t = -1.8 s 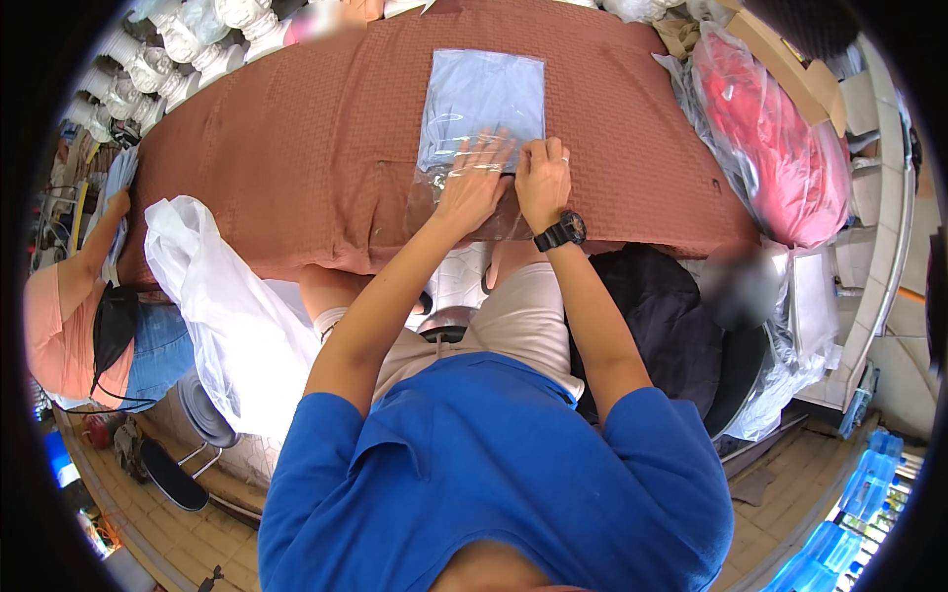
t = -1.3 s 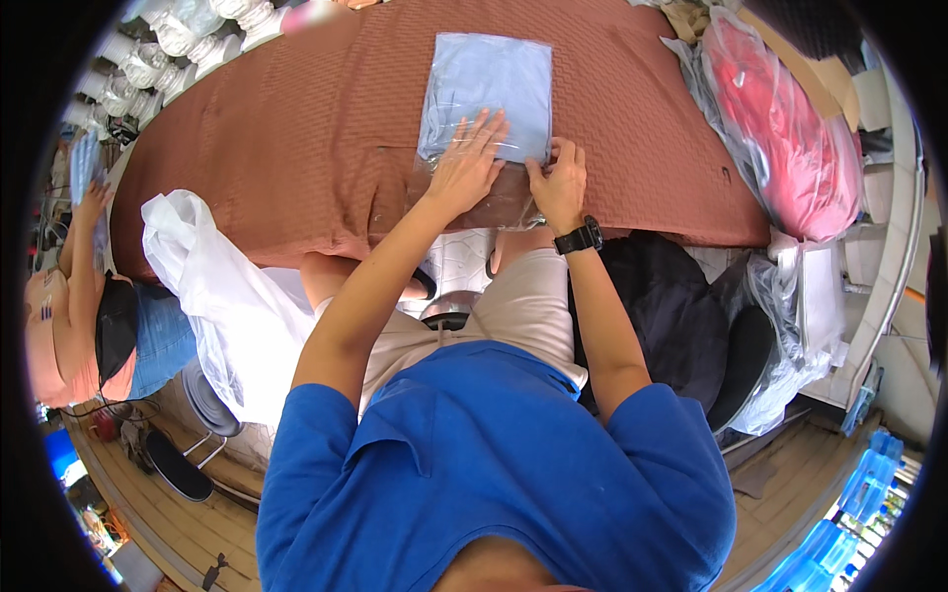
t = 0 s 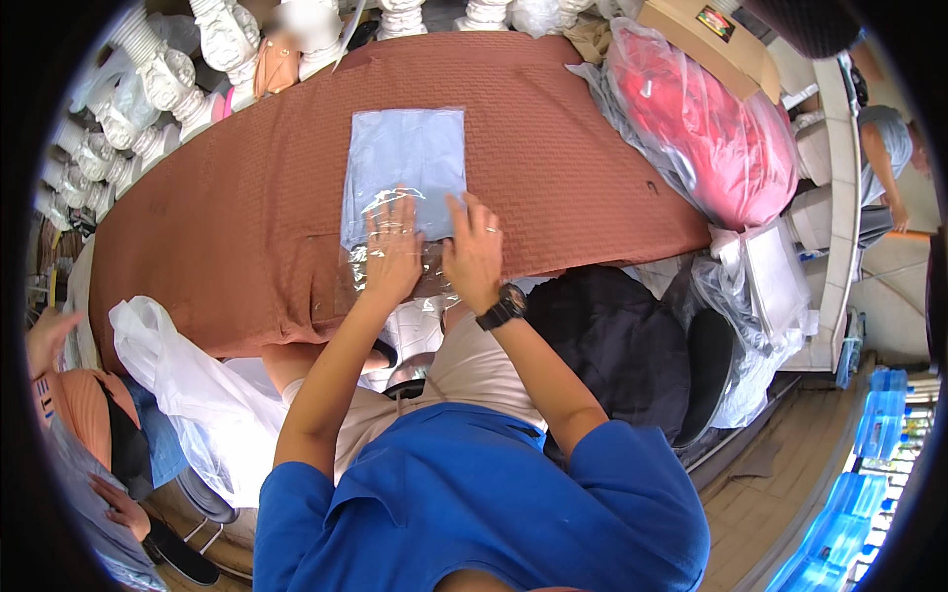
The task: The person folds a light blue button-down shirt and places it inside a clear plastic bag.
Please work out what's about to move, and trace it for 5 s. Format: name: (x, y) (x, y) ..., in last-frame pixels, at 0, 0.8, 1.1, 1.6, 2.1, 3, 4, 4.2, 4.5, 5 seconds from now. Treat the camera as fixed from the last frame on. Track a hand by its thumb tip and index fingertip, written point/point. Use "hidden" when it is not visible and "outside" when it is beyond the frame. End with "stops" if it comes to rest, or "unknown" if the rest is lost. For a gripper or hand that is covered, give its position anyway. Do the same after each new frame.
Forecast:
light blue folded shirt in clear plastic bag: (404, 181) (397, 197) (395, 199) (395, 189) (398, 191) (400, 192) (403, 196) (403, 192) (397, 196) (396, 202)
left hand: (426, 235)/(412, 198) (406, 288)/(384, 254) (358, 270)/(356, 243) (364, 257)/(362, 245) (394, 247)/(408, 219) (401, 193)/(396, 160) (395, 167)/(387, 135) (395, 166)/(388, 134) (400, 233)/(395, 194) (336, 290)/(341, 254)
right hand: (454, 239)/(456, 200) (453, 248)/(444, 218) (453, 247)/(448, 231) (449, 238)/(445, 231) (394, 305)/(391, 275) (405, 180)/(402, 151) (404, 160)/(406, 130) (402, 158)/(405, 128) (418, 221)/(409, 189) (499, 251)/(489, 225)

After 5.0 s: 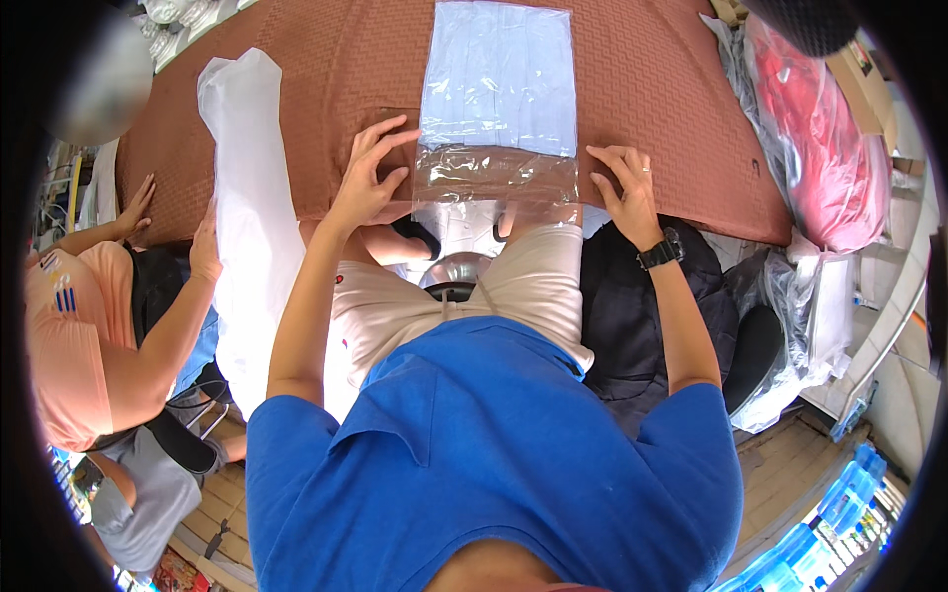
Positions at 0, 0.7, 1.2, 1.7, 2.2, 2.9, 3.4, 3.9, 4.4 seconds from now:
left hand: (404, 170)/(420, 131) (425, 148)/(427, 145) (423, 125)/(421, 131) (428, 118)/(423, 127) (427, 114)/(421, 122) (426, 109)/(407, 123) (504, 91)/(499, 50) (500, 92)/(499, 56) (501, 92)/(498, 58)
right hand: (597, 172)/(595, 142) (577, 163)/(575, 157) (575, 135)/(578, 146) (574, 124)/(580, 138) (573, 124)/(581, 137) (574, 124)/(588, 130) (513, 78)/(519, 47) stops

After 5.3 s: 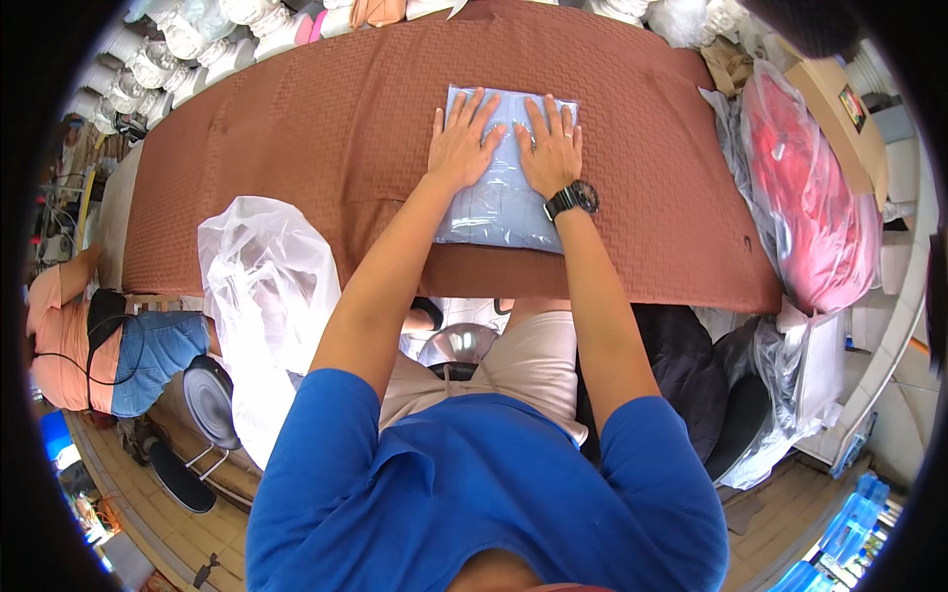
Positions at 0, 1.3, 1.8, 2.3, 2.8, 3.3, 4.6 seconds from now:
light blue folded shirt in clear plastic bag: (507, 166) (507, 165) (508, 164) (508, 164) (506, 166) (505, 169) (502, 265)
left hand: (505, 125)/(497, 92) (507, 171)/(507, 137) (507, 170)/(507, 138) (506, 170)/(507, 138) (498, 123)/(490, 92) (491, 129)/(483, 97) (452, 294)/(422, 262)
right hand: (520, 124)/(532, 97) (517, 166)/(520, 136) (517, 166)/(520, 135) (518, 167)/(520, 136) (521, 122)/(535, 93) (518, 130)/(534, 99) (563, 285)/(583, 272)

